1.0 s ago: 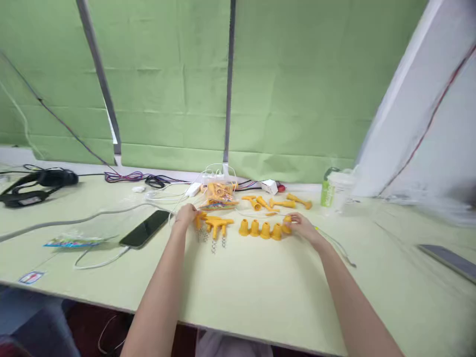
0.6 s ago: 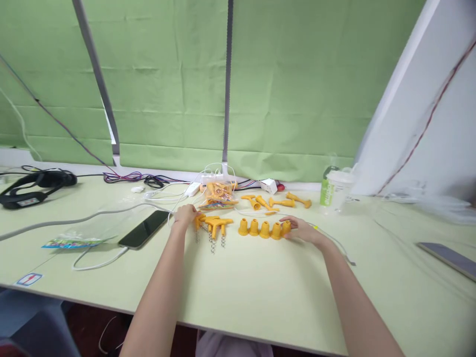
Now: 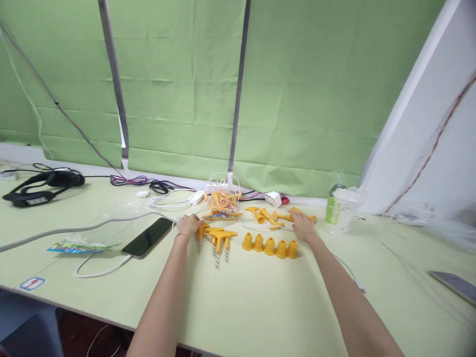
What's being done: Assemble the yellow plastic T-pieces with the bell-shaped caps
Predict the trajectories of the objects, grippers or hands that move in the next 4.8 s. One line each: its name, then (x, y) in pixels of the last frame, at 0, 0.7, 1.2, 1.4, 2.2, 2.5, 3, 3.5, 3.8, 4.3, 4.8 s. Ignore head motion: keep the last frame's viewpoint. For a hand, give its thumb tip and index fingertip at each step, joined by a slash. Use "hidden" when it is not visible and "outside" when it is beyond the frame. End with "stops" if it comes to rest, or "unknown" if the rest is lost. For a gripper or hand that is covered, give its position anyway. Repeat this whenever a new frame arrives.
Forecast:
yellow bell-shaped cap: (292, 218) (310, 226) (309, 237) (307, 238) (310, 231) (282, 231) (278, 235) (279, 233) (280, 233) (277, 236) (286, 231)
yellow T-piece with metal screw: (277, 216) (294, 212) (292, 222) (289, 224) (291, 214) (259, 216) (254, 220) (254, 225) (254, 225) (251, 224) (256, 225)
left hand: (204, 221)/(198, 222) (198, 215)/(193, 218) (206, 223)/(201, 222) (210, 228)/(207, 225) (211, 215)/(213, 212) (251, 219)/(255, 210) (251, 222)/(251, 221) (254, 219)/(253, 209) (251, 220)/(264, 217) (245, 222)/(254, 216) (250, 216)/(253, 217)
right hand: (297, 225)/(290, 212) (307, 225)/(308, 221) (305, 236)/(306, 232) (303, 237)/(303, 232) (300, 227)/(301, 221) (274, 232)/(274, 224) (270, 236)/(269, 228) (275, 236)/(270, 226) (273, 235)/(270, 227) (269, 237)/(265, 229) (282, 232)/(278, 225)

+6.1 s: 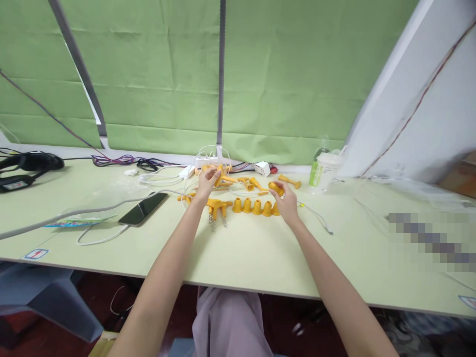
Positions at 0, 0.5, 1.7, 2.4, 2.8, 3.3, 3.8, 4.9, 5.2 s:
yellow bell-shaped cap: (276, 188) (287, 198) (287, 209) stops
yellow bell-shaped cap: (254, 182) (254, 182) (254, 182) (254, 182) (255, 181) (263, 159) (254, 192) (259, 192) (259, 193)
yellow T-piece with metal screw: (213, 171) (198, 195) hidden hidden hidden hidden hidden hidden hidden
yellow T-piece with metal screw: (263, 191) (263, 191) (263, 191) (263, 191) (261, 193) (249, 169) (230, 187) stops
left hand: (222, 170)/(222, 173) (208, 190)/(201, 192) (206, 184)/(207, 185) (201, 181)/(202, 184) (200, 182)/(202, 185) (220, 179)/(218, 170) (228, 178)/(227, 194) (231, 184)/(233, 183) (228, 184)/(231, 180)
right hand: (272, 189)/(273, 182) (282, 196)/(283, 193) (290, 186)/(286, 180) (262, 179)/(257, 178) (253, 183)/(252, 179) (259, 159)/(262, 156) (250, 194)/(251, 187) (256, 195)/(252, 188) (257, 196)/(252, 188)

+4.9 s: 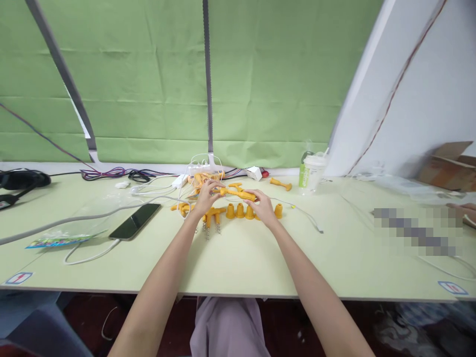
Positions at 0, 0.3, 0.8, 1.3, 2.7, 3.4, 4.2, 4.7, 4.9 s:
yellow bell-shaped cap: (249, 196) (249, 197) (250, 195) (275, 187) (288, 214) stops
yellow bell-shaped cap: (286, 186) (286, 186) (286, 186) (286, 186) (286, 186) (273, 188) (250, 191) (251, 195) (253, 195)
yellow T-piece with metal screw: (224, 190) (224, 192) (224, 184) (200, 191) (202, 220) (202, 220) hidden hidden hidden
yellow T-piece with metal screw: (275, 181) (275, 181) (275, 181) (275, 181) (275, 181) (273, 182) (225, 187) (225, 190) (227, 191)
left hand: (223, 191)/(224, 189) (219, 191)/(222, 186) (222, 187)/(221, 191) (206, 183)/(204, 185) (208, 195)/(204, 198) (204, 188)/(203, 192) (222, 188)/(224, 185) (220, 184)/(224, 187) (224, 191)/(229, 185)
right hand: (247, 199)/(243, 193) (248, 200)/(243, 193) (247, 198)/(246, 191) (272, 189)/(275, 181) (291, 194)/(287, 193) (275, 184)/(270, 179) (244, 190)/(245, 188) (243, 198)/(248, 194) (247, 196)/(250, 193)

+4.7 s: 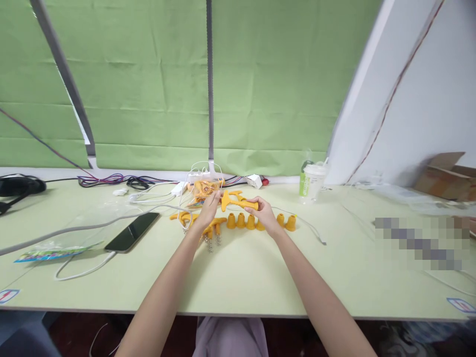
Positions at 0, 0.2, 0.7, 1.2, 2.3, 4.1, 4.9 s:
yellow bell-shaped cap: (252, 205) (254, 205) (255, 205) (249, 209) (251, 207) (290, 211) (286, 215)
yellow T-piece with metal screw: (226, 200) (229, 201) (229, 200) (226, 199) (222, 200) (192, 218) hidden
left hand: (222, 194)/(225, 197) (225, 201)/(230, 195) (225, 206)/(227, 200) (227, 202)/(229, 187) (222, 194)/(221, 197) (193, 197)/(196, 202) (189, 194)/(194, 197)
right hand: (245, 208)/(249, 204) (249, 207)/(251, 203) (247, 208)/(251, 205) (245, 210)/(248, 207) (247, 209)/(251, 206) (287, 200)/(286, 197) (242, 199)/(244, 195)

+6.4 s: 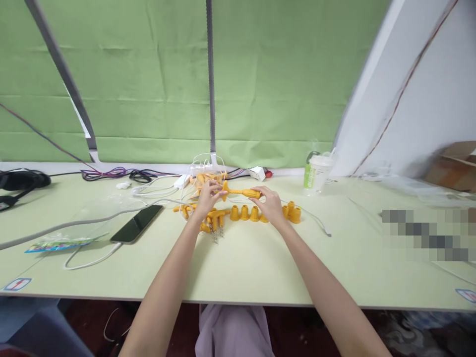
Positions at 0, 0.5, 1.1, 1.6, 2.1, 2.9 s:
yellow bell-shaped cap: (254, 193) (262, 187) (273, 193) (281, 202) stops
yellow T-piece with metal screw: (226, 191) (206, 179) (202, 203) (202, 214) hidden hidden
left hand: (224, 192)/(224, 190) (210, 179)/(211, 183) (214, 196)/(206, 203) (216, 205)/(213, 206) (207, 190)/(207, 193) (202, 186)/(205, 198)
right hand: (252, 196)/(251, 190) (260, 191)/(260, 181) (274, 190)/(275, 187) (278, 200)/(277, 200) (278, 191)/(276, 191) (210, 186)/(212, 187)

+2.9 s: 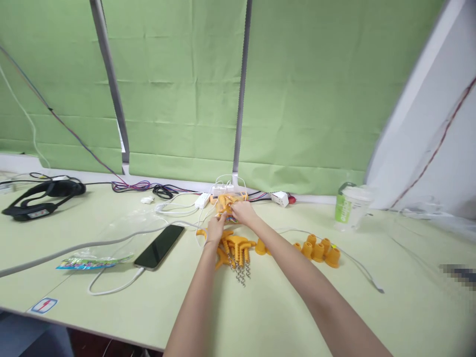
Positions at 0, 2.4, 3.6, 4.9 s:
clear plastic zip bag: (227, 206) (285, 203) (271, 167) hidden
left hand: (225, 212)/(227, 224) (280, 184)/(277, 189) (250, 160)/(249, 162) unknown
right hand: (233, 211)/(233, 211) (300, 188)/(296, 191) (296, 194)/(299, 184) (304, 226)/(296, 219)

